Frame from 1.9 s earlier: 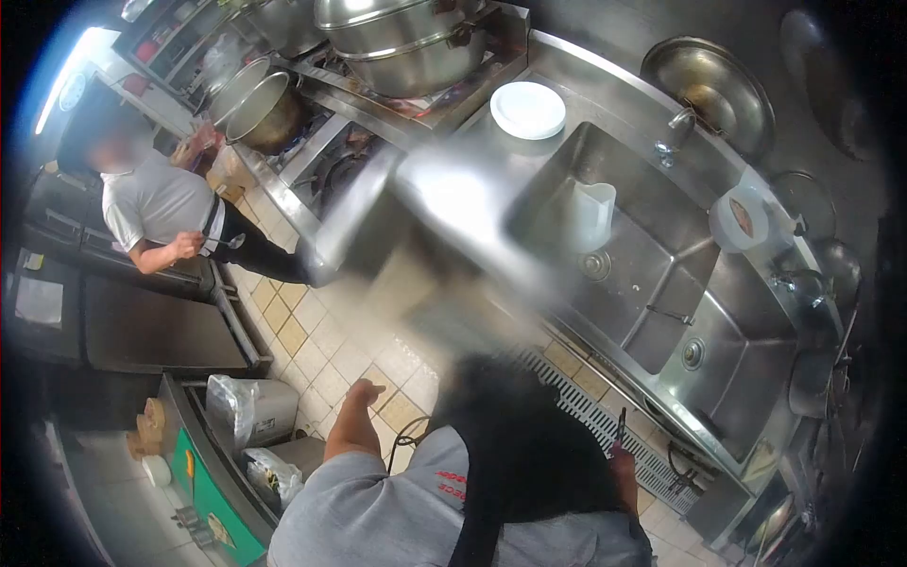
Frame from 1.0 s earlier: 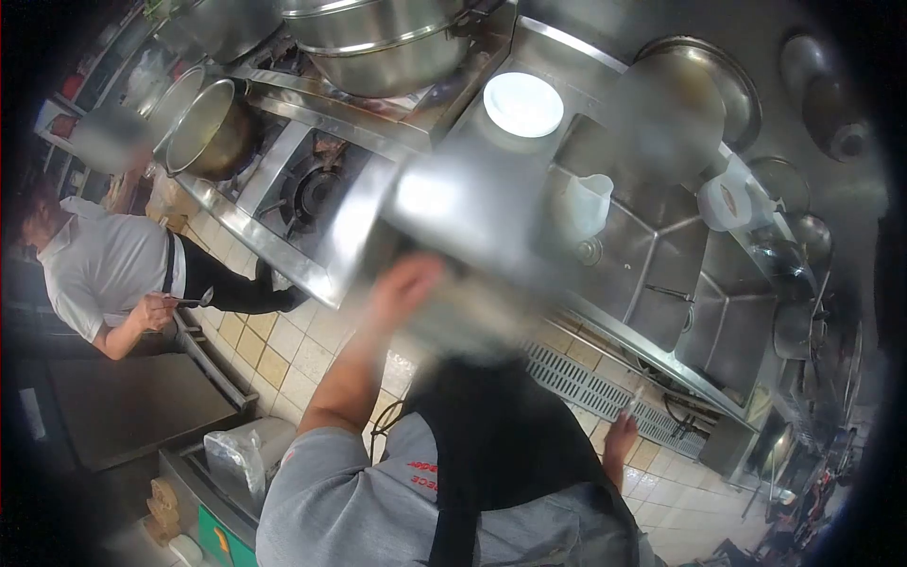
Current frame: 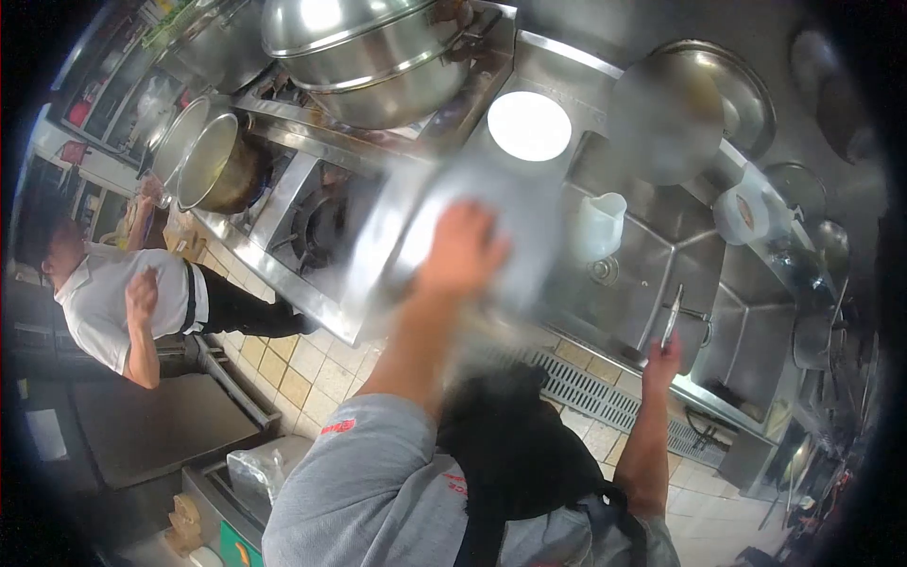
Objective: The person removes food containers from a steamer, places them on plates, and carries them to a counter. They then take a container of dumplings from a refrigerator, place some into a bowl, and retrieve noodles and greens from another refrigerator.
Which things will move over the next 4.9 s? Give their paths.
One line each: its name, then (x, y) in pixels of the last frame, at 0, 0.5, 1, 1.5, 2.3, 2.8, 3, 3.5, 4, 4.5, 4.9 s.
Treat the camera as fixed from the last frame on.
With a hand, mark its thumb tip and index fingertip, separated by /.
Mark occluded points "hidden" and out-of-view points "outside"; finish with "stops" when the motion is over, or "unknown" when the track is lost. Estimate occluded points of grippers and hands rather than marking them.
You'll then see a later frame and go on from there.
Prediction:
metal tongs: (673, 318) (653, 304) (659, 312) (657, 310) (654, 306) stops
right hand: (655, 341)/(666, 327) (641, 324)/(656, 317) (643, 328)/(656, 324) (632, 323)/(640, 318) (649, 320)/(655, 318) stops

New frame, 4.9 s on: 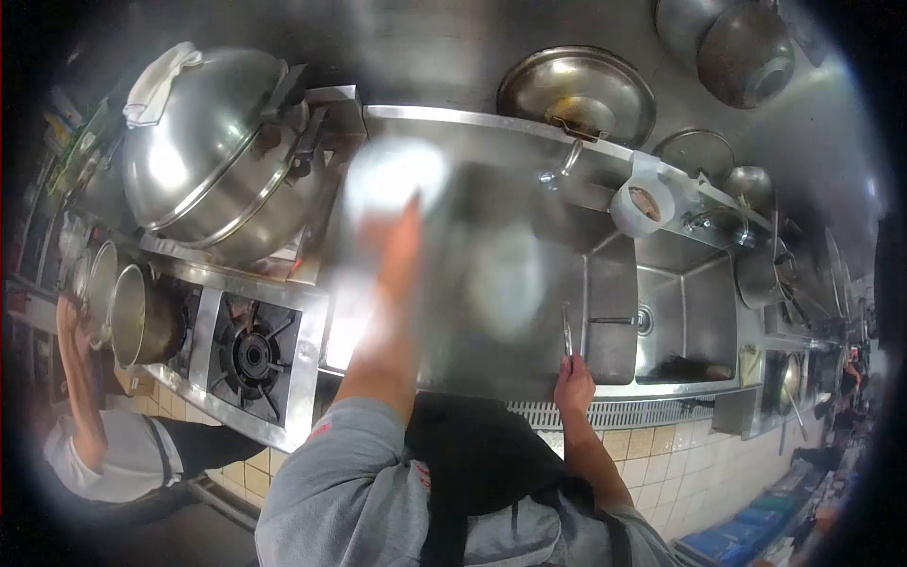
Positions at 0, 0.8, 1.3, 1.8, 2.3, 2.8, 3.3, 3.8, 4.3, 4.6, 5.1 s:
metal tongs: (568, 333) (568, 333) (570, 332) (570, 332) (569, 333) (593, 337) (558, 496) (513, 523) (522, 538) (515, 544) (521, 537)
round white plate: (398, 177) (415, 163) (418, 163) (392, 262) (392, 294) (393, 276) stops
left hand: (407, 204)/(360, 207) (404, 193)/(400, 194) (405, 186)/(400, 180) (380, 287)/(368, 282) (367, 325)/(359, 318) (354, 416)/(348, 407) (369, 403)/(352, 377) (372, 402)/(355, 368) (388, 415)/(365, 371) (386, 406)/(362, 365) (386, 406)/(363, 364)
right hand: (566, 357)/(574, 351) (568, 353)/(573, 349) (568, 351)/(572, 353) (568, 351)/(574, 350) (569, 353)/(575, 353) (586, 364)/(590, 358) (549, 504)/(557, 509) (510, 529)/(508, 536) (522, 544)/(518, 552) (511, 551)/(511, 557) (519, 540)/(518, 549)

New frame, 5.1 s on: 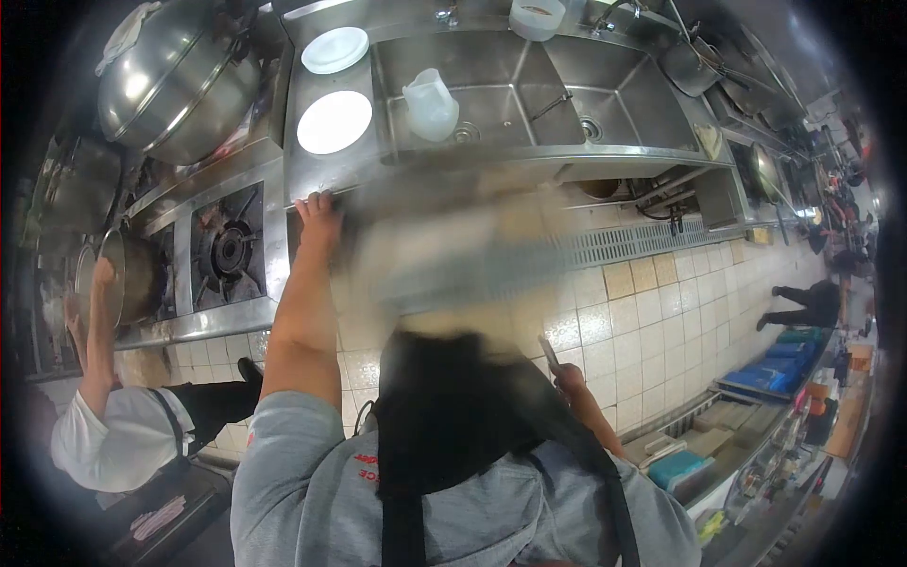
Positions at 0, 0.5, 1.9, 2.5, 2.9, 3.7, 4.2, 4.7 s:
left hand: (354, 222)/(322, 189) (348, 219)/(318, 188) (338, 207)/(325, 194) (339, 209)/(325, 199) stops

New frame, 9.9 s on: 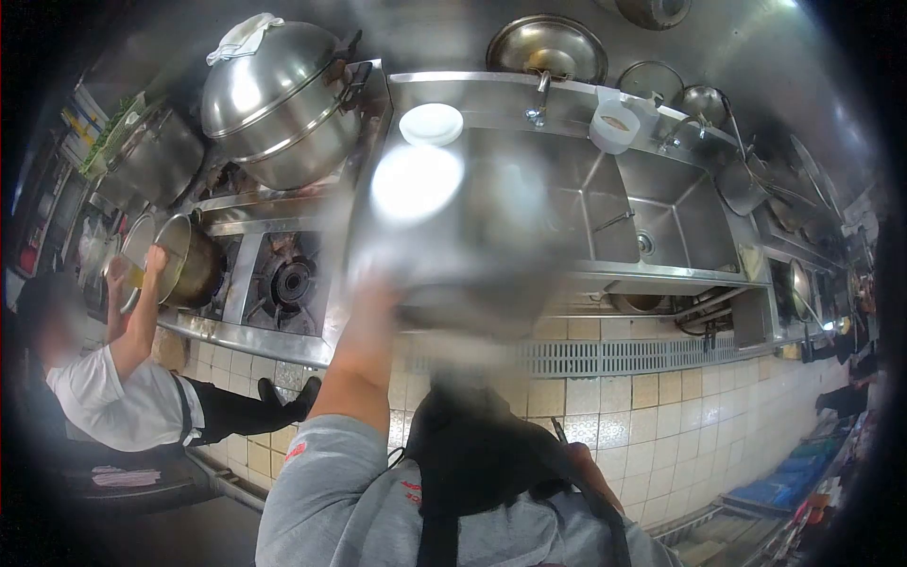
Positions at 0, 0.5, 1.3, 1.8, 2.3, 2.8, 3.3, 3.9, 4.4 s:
metal tongs: (560, 432) (559, 431) (560, 430) (557, 423) (574, 382) hidden hidden (583, 215) (587, 220)
left hand: (419, 280)/(405, 267) (420, 280)/(404, 268) (409, 280)/(398, 265) (409, 285)/(400, 269) (415, 283)/(405, 269) (426, 232)/(428, 212) (422, 252)/(398, 227) (427, 278)/(401, 221) (417, 274)/(396, 221)
right hand: (556, 443)/(562, 453) (563, 459)/(560, 446) (557, 439)/(563, 451) (559, 443)/(562, 439) (572, 386)/(570, 400) (548, 399)/(552, 414) (619, 375)/(622, 379) (584, 236)/(597, 226) (581, 234)/(593, 229)

